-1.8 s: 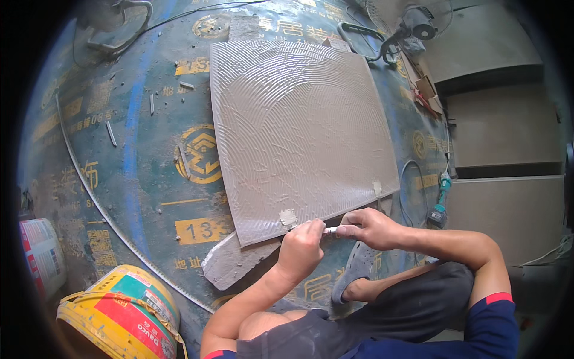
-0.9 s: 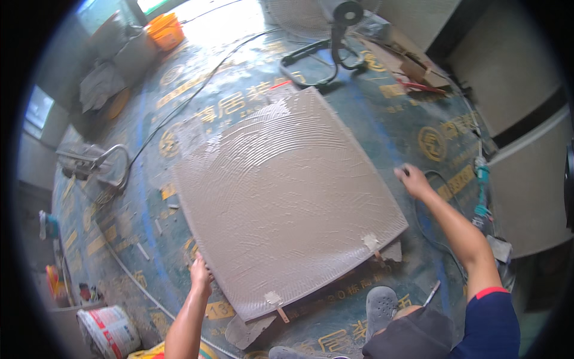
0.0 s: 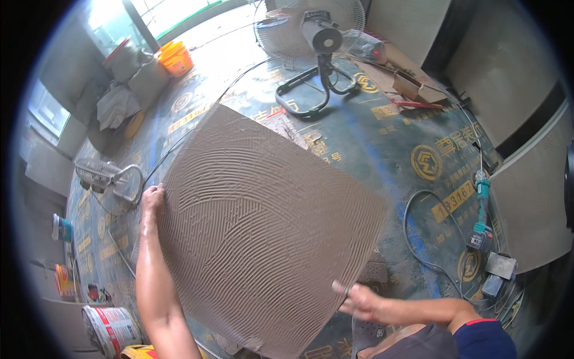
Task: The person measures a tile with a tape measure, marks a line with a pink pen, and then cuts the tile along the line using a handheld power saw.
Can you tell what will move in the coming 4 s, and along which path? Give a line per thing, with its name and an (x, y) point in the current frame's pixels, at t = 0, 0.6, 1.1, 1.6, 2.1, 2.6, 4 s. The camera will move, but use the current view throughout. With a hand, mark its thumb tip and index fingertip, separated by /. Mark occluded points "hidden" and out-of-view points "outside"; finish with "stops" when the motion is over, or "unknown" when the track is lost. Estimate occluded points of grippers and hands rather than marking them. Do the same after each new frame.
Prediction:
large square tile with ridged adhesive: (260, 229) (291, 239) (299, 237) (288, 240) (298, 230) stops
blue and silver handheld power saw: (497, 274) (497, 274) (497, 274) (497, 274) (497, 274) (497, 274) (520, 275)
left hand: (162, 185)/(161, 191) (249, 163)/(241, 166) (260, 163)/(253, 166) (252, 165)/(244, 166) (193, 245)/(185, 236) (210, 243)/(203, 240) (229, 249)/(215, 248)
right hand: (336, 287)/(332, 284) (338, 314)/(333, 330) (335, 314)/(328, 330) (326, 316)/(315, 326) (446, 286)/(443, 282) (510, 294)/(507, 294) (540, 280)/(536, 281)

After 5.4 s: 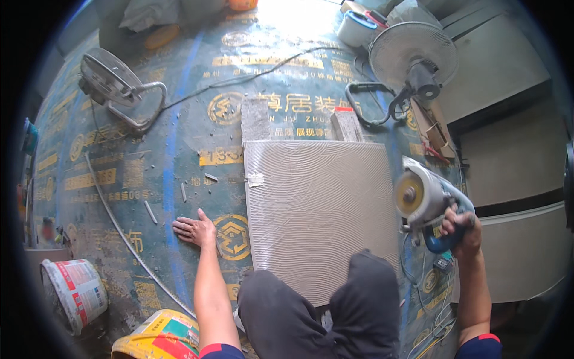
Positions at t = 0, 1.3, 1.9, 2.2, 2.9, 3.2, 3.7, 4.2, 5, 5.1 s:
blue and silver handheld power saw: (432, 203) (317, 161) (315, 161) (317, 163) (316, 165) (318, 165) (314, 162) stops
left hand: (200, 213)/(179, 221) (183, 194)/(160, 208) stops
right hand: (462, 215)/(454, 207) (329, 177)/(328, 160) (326, 177)/(328, 169) (329, 178)/(328, 161) (328, 181)/(330, 172) (330, 181)/(333, 173) (327, 177)/(329, 168) unknown

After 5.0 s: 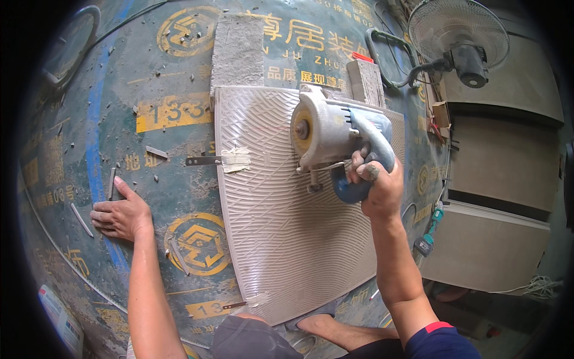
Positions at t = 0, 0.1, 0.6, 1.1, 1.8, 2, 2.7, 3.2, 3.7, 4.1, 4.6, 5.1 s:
right hand: (364, 170)/(362, 152) (362, 170)/(361, 152) (362, 169)/(359, 153) (365, 173)/(364, 155) (361, 168)/(358, 151) (360, 169)/(358, 152) (363, 167)/(360, 151) (368, 172)/(364, 157) (363, 165)/(358, 151) (359, 168)/(357, 151) (363, 166)/(358, 150) (361, 165)/(349, 141)

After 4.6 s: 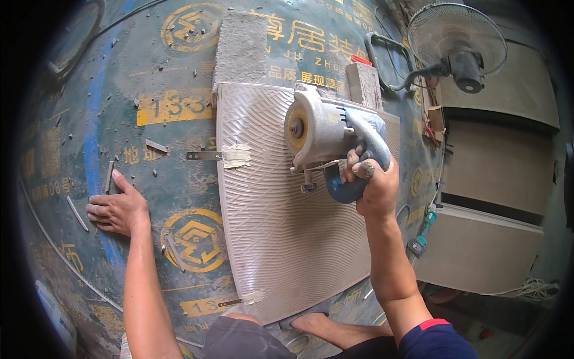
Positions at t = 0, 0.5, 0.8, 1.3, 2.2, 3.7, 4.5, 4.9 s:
blue and silver handheld power saw: (335, 138) (332, 141) (332, 141) (332, 137) (331, 137) (339, 183) (311, 161) (306, 157)
right hand: (362, 165)/(357, 149) (359, 164)/(349, 141) (357, 165)/(351, 147) (359, 160)/(351, 144) (359, 162)/(355, 149) (388, 197)/(374, 186) (329, 199)/(329, 190) (320, 194)/(324, 188)

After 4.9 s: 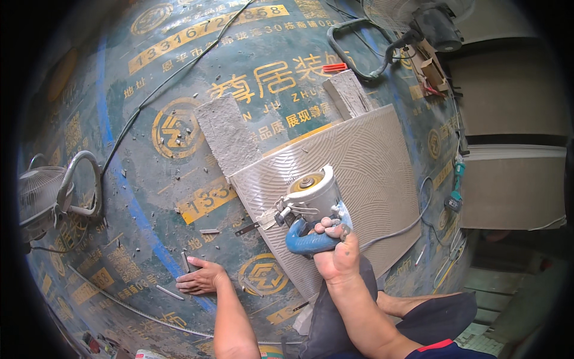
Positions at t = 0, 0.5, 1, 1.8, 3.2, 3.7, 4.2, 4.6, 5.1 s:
right hand: (331, 232)/(334, 224) (324, 234)/(327, 225) (330, 234)/(333, 228) (333, 236)/(337, 228) (328, 236)/(332, 231) (334, 237)/(338, 230) (330, 235)/(334, 230) (339, 238)/(343, 232) (334, 238)/(336, 232)

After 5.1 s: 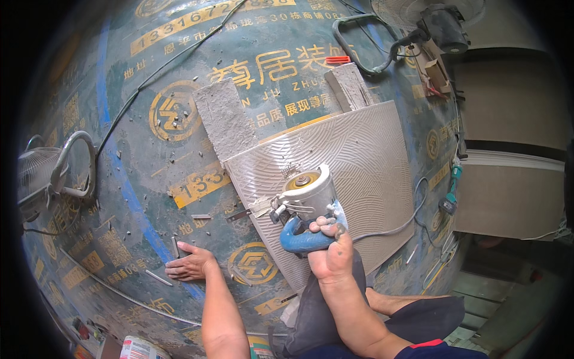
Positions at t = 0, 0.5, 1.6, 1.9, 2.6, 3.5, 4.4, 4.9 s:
blue and silver handheld power saw: (309, 206) (305, 205) (306, 207) (310, 209) (309, 209) (310, 211) (381, 174) (376, 189)
right hand: (327, 230)/(329, 224) (323, 225)/(326, 223) (324, 226)/(328, 225) (330, 230)/(333, 226) (327, 227)/(330, 227) (329, 232)/(333, 227) (418, 178)/(407, 168) (398, 194)/(392, 181)

